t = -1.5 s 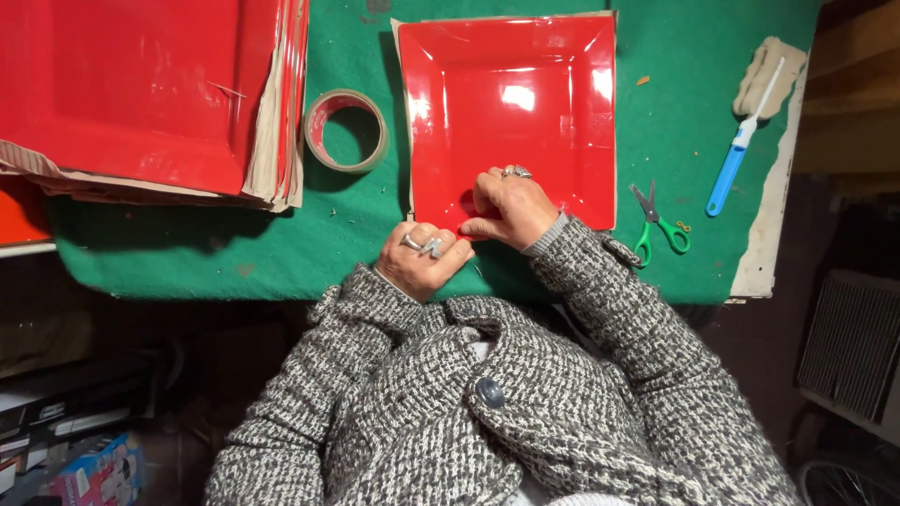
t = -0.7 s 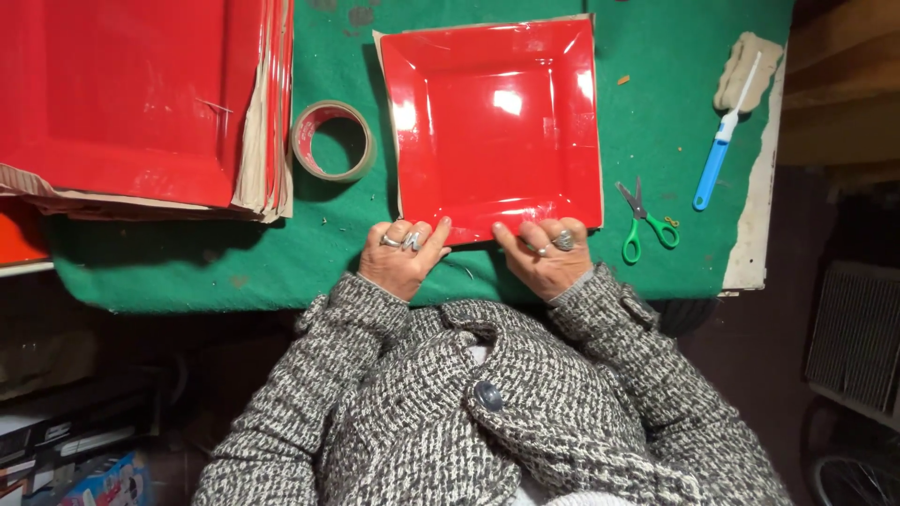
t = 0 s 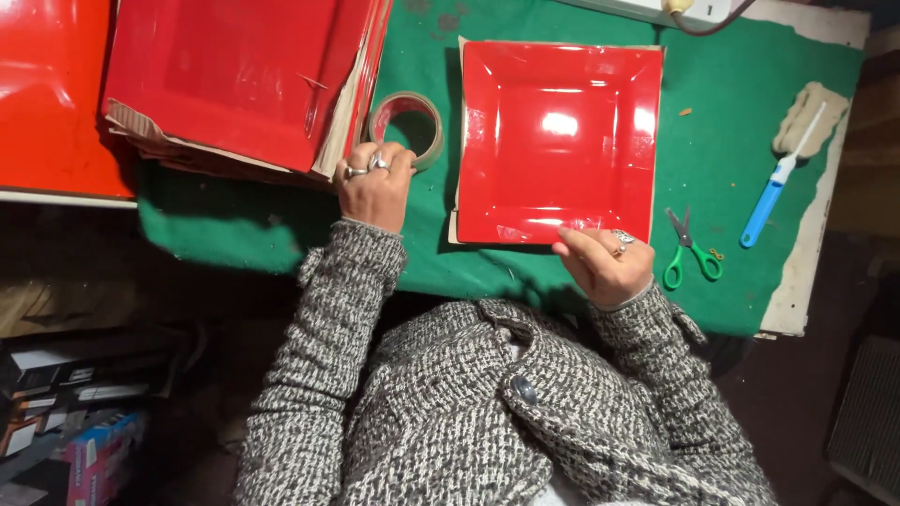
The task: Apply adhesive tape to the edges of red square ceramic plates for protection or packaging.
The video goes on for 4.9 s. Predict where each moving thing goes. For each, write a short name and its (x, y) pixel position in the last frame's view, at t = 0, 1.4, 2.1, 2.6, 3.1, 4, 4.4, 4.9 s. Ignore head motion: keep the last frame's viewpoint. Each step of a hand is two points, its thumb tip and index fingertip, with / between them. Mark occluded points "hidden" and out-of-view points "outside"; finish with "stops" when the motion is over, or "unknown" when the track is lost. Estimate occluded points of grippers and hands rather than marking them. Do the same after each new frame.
roll of clear packing tape: (405, 131) (541, 248) (537, 260) (543, 275) (551, 282) (547, 276) stops
left hand: (414, 172)/(409, 161) (510, 255)/(512, 239) (515, 256)/(514, 254) (514, 270)/(518, 249) (517, 280)/(516, 263) (508, 265)/(516, 254) (518, 271)/(523, 252) (514, 261)/(513, 248)
right hand: (558, 244)/(565, 233) (577, 278)/(567, 210) (539, 284)/(554, 214) (545, 293)/(557, 229) (552, 293)/(557, 240) (546, 277)/(557, 228) (546, 285)/(555, 230) (538, 277)/(553, 229)

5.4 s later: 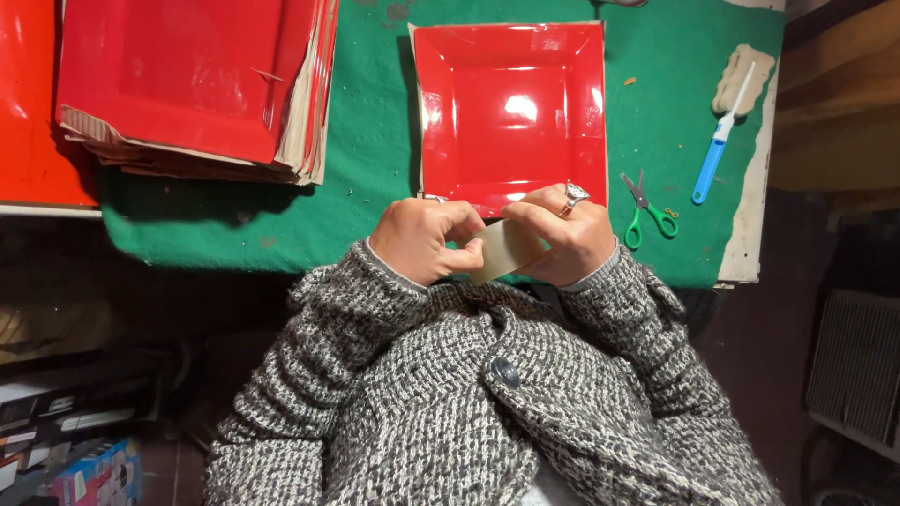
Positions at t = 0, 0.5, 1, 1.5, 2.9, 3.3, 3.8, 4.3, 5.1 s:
right hand: (504, 256)/(508, 209) (503, 263)/(511, 212) (504, 250)/(513, 214) (501, 251)/(512, 212) (513, 288)/(515, 220) (512, 289)/(516, 226) stops

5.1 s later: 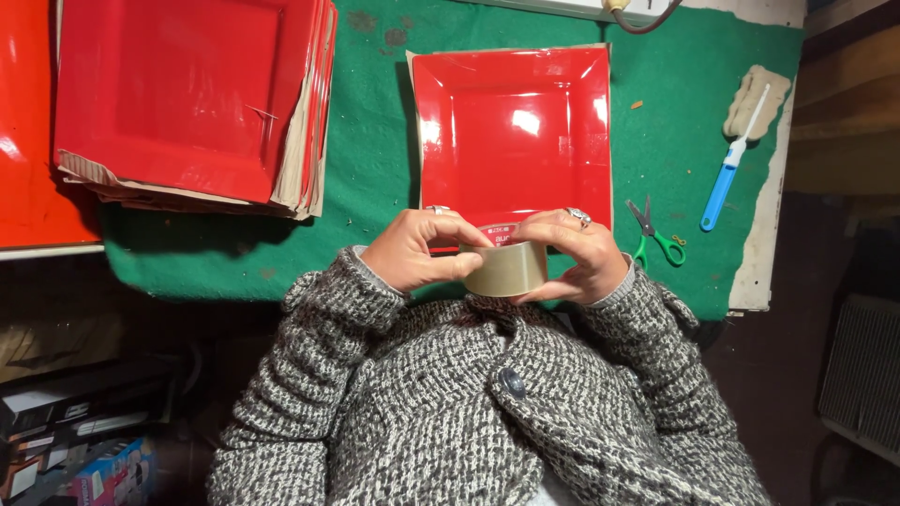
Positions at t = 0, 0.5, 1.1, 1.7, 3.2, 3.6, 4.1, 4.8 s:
roll of clear packing tape: (503, 263) (509, 267) (506, 272) (507, 268) (481, 204) (491, 221) (470, 228) (468, 233)
left hand: (475, 261)/(488, 252) (477, 255)/(493, 242) (483, 264)/(485, 254) (476, 265)/(486, 246) (480, 240)/(477, 213) (490, 283)/(456, 179) (493, 264)/(459, 199) (501, 265)/(459, 196)
right hand: (517, 302)/(516, 237) (528, 305)/(522, 234) (524, 307)/(517, 238) (523, 307)/(517, 235) (518, 240)/(509, 206) (540, 222)/(524, 207) (502, 270)/(538, 231) (503, 260)/(528, 241)

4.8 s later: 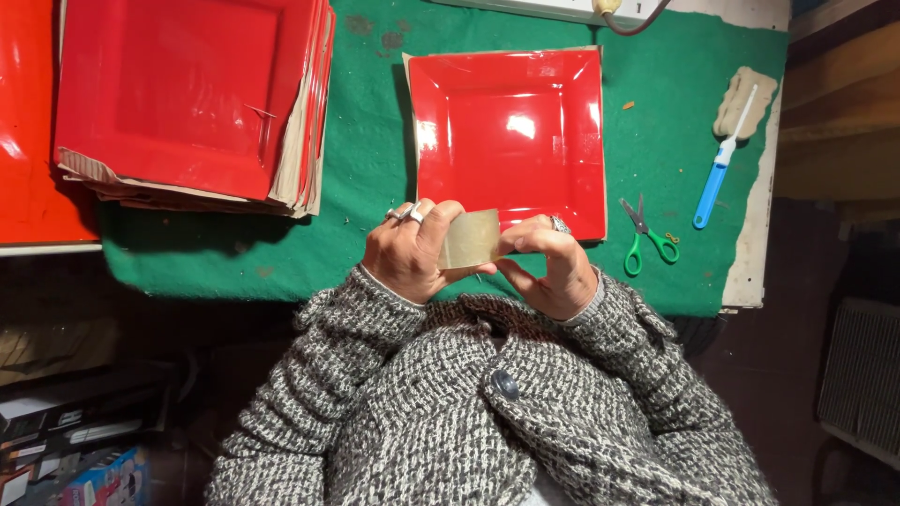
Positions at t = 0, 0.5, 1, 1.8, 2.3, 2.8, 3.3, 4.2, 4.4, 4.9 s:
left hand: (497, 271)/(455, 203) (498, 263)/(454, 201) (495, 260)/(458, 200) (499, 261)/(458, 200) (494, 259)/(458, 202) (496, 259)/(459, 200) (496, 260)/(462, 201) (486, 255)/(461, 203) (481, 249)/(462, 204) (471, 237)/(467, 203)
right hand: (499, 266)/(522, 246) (502, 259)/(518, 235) (500, 258)/(512, 245) (502, 259)/(508, 248) (504, 254)/(503, 240) (505, 257)/(507, 251) (504, 257)/(500, 244) (492, 263)/(515, 250) (493, 263)/(509, 254) (493, 261)/(500, 255)

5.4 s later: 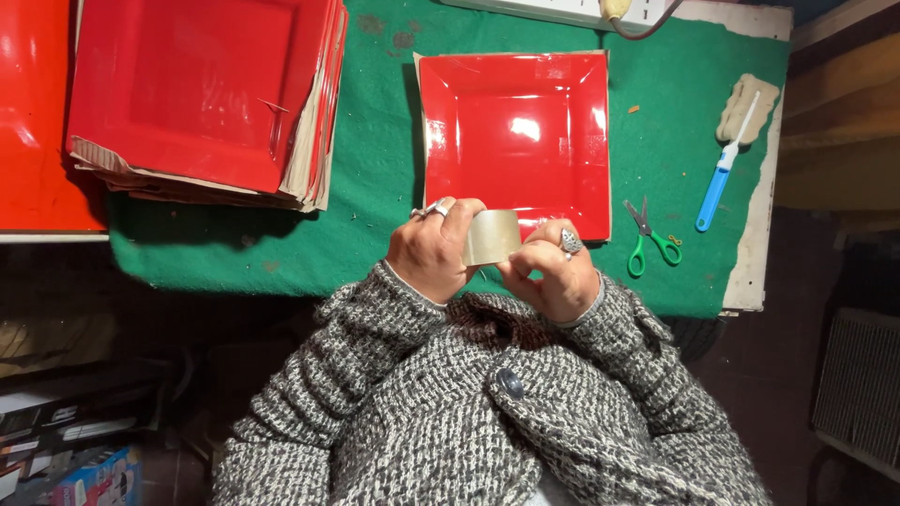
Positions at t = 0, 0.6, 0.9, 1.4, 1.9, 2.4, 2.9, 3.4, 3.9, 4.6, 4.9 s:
roll of clear packing tape: (487, 238) (482, 240) (482, 239) (479, 239) (478, 238) (481, 237) (483, 235) (484, 235) (486, 242) (486, 252) (487, 263)
left hand: (489, 241)/(478, 204) (490, 234)/(478, 205) (489, 233)/(474, 204) (478, 227)/(474, 202) (487, 230)/(472, 202) (481, 229)/(473, 202) (491, 231)/(478, 199) (496, 238)/(478, 202) (486, 232)/(481, 208) (496, 252)/(481, 214) (497, 260)/(496, 226)
right hand: (504, 265)/(515, 256) (501, 264)/(517, 271) (500, 261)/(527, 268) (501, 262)/(528, 266) (496, 261)/(529, 263) (503, 262)/(521, 271) (504, 264)/(510, 269) (498, 266)/(526, 285) (498, 288)/(490, 311) (494, 274)/(524, 295) (494, 277)/(518, 289)

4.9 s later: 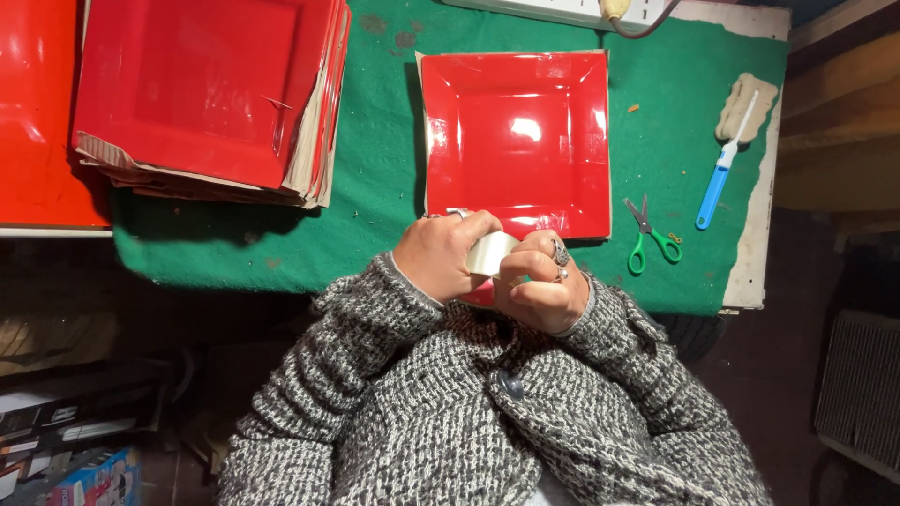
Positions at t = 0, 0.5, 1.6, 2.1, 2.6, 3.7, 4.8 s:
roll of clear packing tape: (487, 264) (492, 276) (496, 275) (498, 269) (497, 269) (465, 215) (456, 219)
left hand: (496, 261)/(496, 227) (501, 267)/(506, 237) (511, 262)/(504, 234) (499, 259)/(502, 227) (497, 260)/(502, 228) (481, 243)/(446, 194) (497, 256)/(468, 248)
right hand: (494, 278)/(518, 290) (501, 301)/(532, 270) (489, 314)/(524, 288) (495, 312)/(539, 284) (484, 303)/(529, 282) (500, 251)/(504, 232) (511, 238)/(514, 224)

